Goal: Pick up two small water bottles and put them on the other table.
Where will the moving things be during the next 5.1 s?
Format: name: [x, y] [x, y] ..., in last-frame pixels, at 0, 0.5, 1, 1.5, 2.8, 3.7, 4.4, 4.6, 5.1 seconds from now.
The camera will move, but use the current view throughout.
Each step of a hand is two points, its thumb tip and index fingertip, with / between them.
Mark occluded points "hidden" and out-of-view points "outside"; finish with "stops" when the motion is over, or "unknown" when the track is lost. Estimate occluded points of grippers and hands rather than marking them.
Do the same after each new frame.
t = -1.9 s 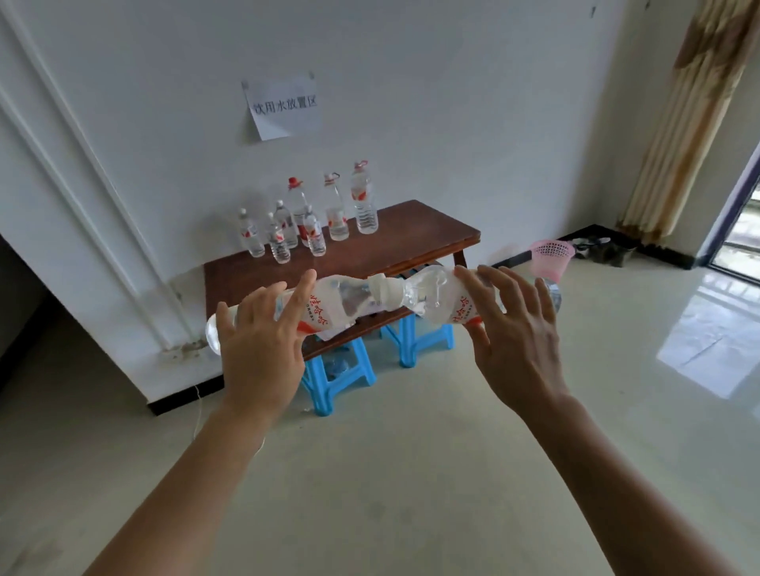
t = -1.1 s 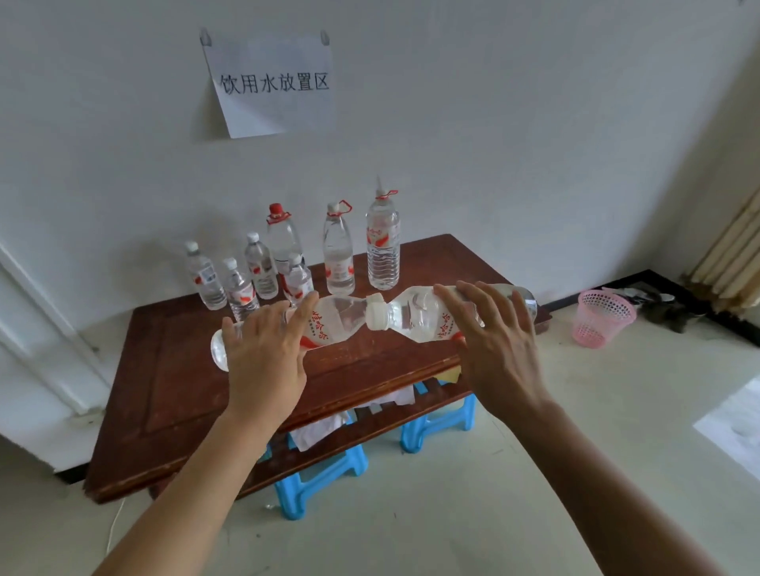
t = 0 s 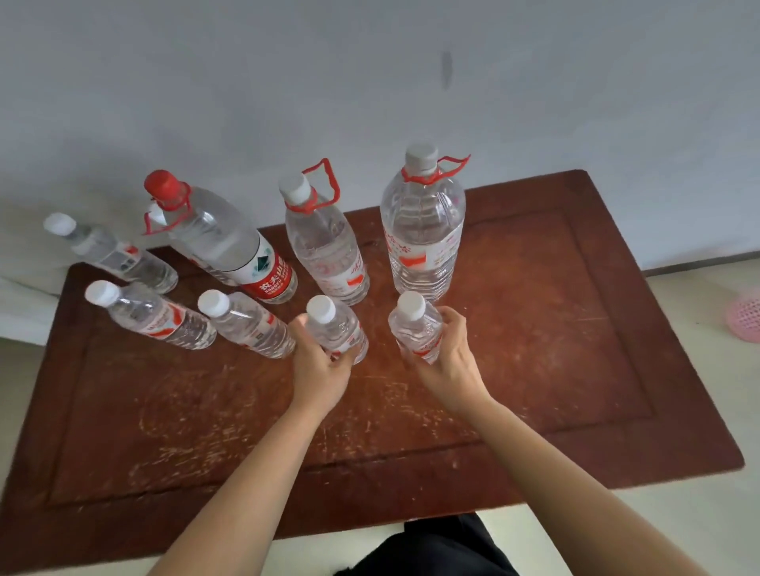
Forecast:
left hand: [356, 346]/[317, 311] [333, 380]/[308, 358] outside unknown
right hand: [404, 353]/[435, 310] [402, 400]/[443, 358] outside unknown

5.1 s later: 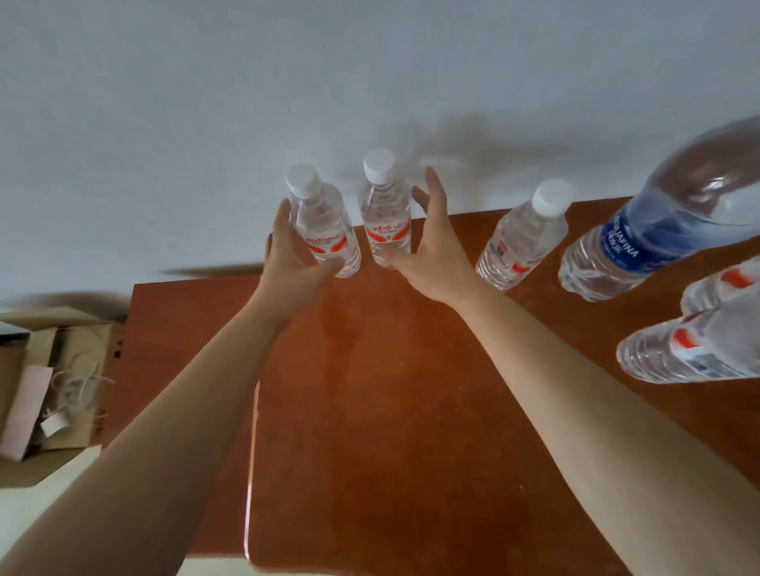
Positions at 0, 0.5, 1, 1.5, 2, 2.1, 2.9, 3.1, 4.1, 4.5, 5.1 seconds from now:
small white-capped water bottle: [323, 224] [324, 258] [336, 410] outside hidden hidden hidden hidden hidden hidden hidden
small white-capped water bottle: [386, 213] [416, 261] [450, 401] [250, 447] hidden hidden hidden hidden hidden hidden hidden
left hand: [346, 265]/[294, 202] [347, 281]/[314, 242] [359, 446]/[333, 403] outside unknown
right hand: [376, 248]/[425, 172] [396, 288]/[422, 244] [412, 432]/[453, 385] outside/[249, 405] unknown

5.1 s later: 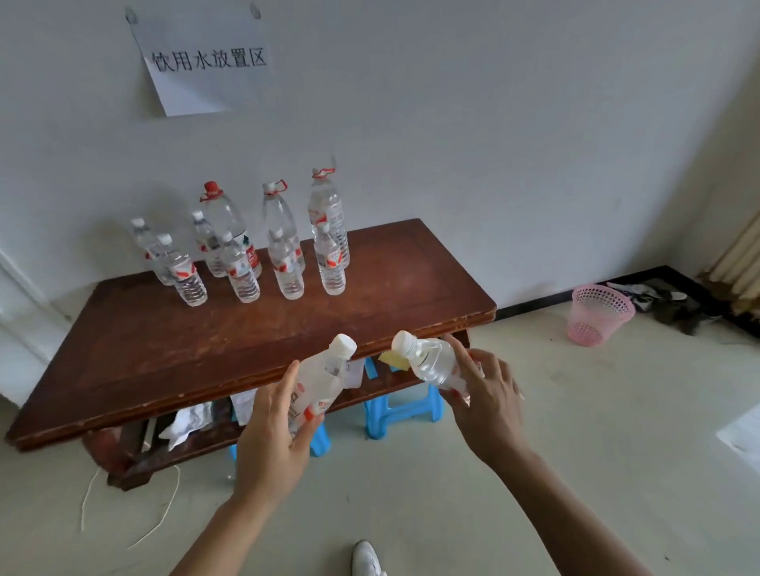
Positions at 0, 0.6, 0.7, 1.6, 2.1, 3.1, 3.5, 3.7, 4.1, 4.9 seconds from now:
small white-capped water bottle: [311, 387] [356, 262] [361, 260] [361, 242] [361, 243] hidden hidden hidden hidden hidden
small white-capped water bottle: [445, 367] [429, 252] [425, 247] [393, 218] [392, 221] hidden hidden hidden hidden hidden
left hand: [323, 413]/[297, 363] [365, 274]/[346, 254] [374, 268]/[353, 254] [371, 243]/[347, 233] [332, 286]/[316, 289] unknown
right hand: [441, 393]/[450, 339] [423, 272]/[439, 246] [419, 266]/[434, 241] [389, 234]/[399, 220] [365, 270]/[367, 264] unknown

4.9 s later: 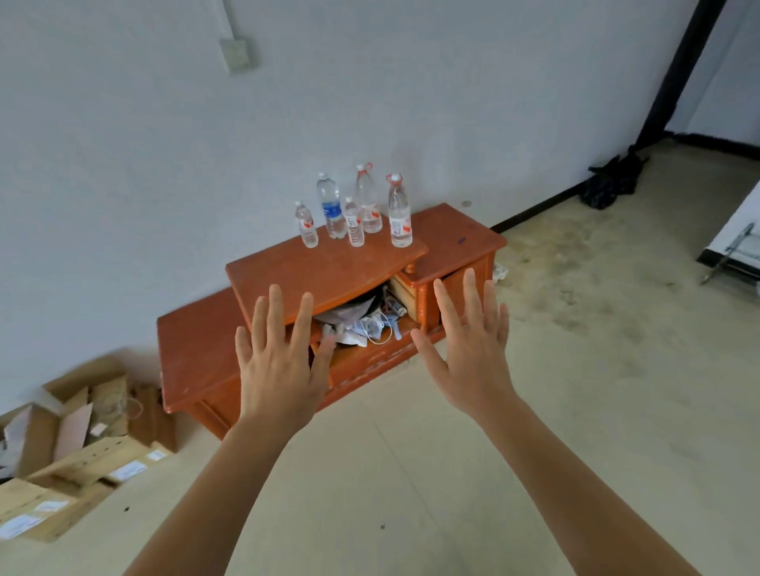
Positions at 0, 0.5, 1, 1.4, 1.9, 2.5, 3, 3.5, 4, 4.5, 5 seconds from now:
small white-capped water bottle: [306, 226] [306, 226] [306, 226] [306, 226] [304, 223] [314, 251] [320, 254] [372, 193] [443, 268] outside hidden
small white-capped water bottle: [354, 223] [354, 223] [354, 223] [354, 223] [354, 221] [347, 233] [363, 236] [412, 211] [461, 443] hidden hidden
left hand: [328, 336]/[304, 294] [299, 239]/[279, 219] [318, 211]/[298, 196] [320, 215]/[297, 214] [316, 222]/[296, 223] [323, 248]/[307, 249] [324, 253]/[313, 252] [370, 201]/[368, 179] [436, 284]/[456, 250] outside unknown
right hand: [420, 328]/[442, 282] [354, 236]/[373, 211] [353, 214]/[368, 191] [347, 212]/[363, 201] [344, 223]/[361, 214] [338, 236]/[350, 226] [351, 239]/[368, 231] [405, 224]/[422, 193] [454, 452]/[475, 406] unknown

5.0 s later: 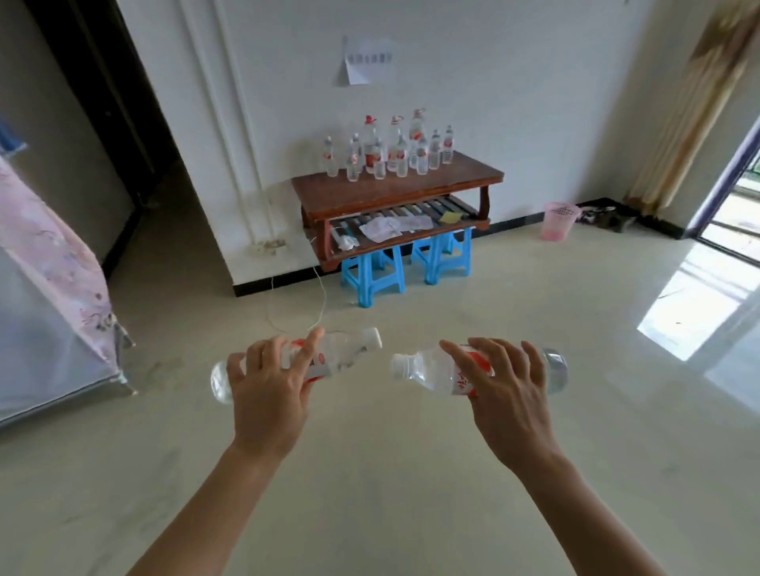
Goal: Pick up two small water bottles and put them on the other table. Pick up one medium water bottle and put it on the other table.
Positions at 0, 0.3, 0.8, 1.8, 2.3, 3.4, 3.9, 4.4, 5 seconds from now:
small white-capped water bottle: [297, 362] [397, 264] [426, 190] [391, 143] [350, 150] [338, 154] [334, 157] [355, 126] hidden
small white-capped water bottle: [477, 369] [529, 285] [508, 211] [433, 150] [383, 152] [365, 164] [364, 166] [364, 166] hidden
left hand: [312, 380]/[312, 332] [397, 289]/[404, 249] [425, 206]/[421, 185] [393, 159]/[385, 144] [356, 157]/[343, 152] [343, 165]/[334, 164] [338, 167]/[329, 168] [417, 128]/[418, 123] [579, 151]/[601, 139]
right hand: [475, 391]/[450, 342] [521, 301]/[512, 258] [502, 226]/[499, 188] [430, 159]/[430, 135] [380, 156]/[386, 143] [356, 165]/[369, 159] [366, 160]/[377, 156] [448, 141]/[458, 138] [596, 175]/[626, 164]

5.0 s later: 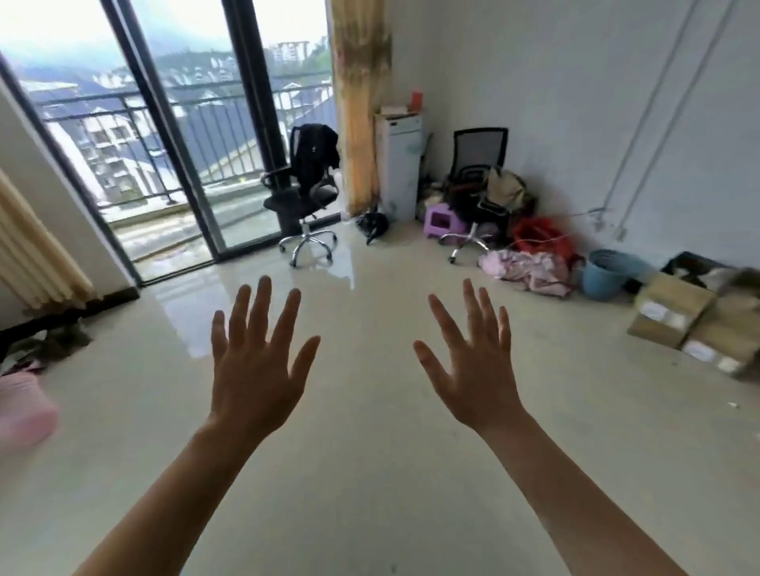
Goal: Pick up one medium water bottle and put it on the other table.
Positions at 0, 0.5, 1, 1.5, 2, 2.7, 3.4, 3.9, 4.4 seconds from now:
left hand: [315, 343]/[296, 296] outside outside outside outside outside outside outside outside
right hand: [424, 341]/[437, 294] outside outside outside unknown

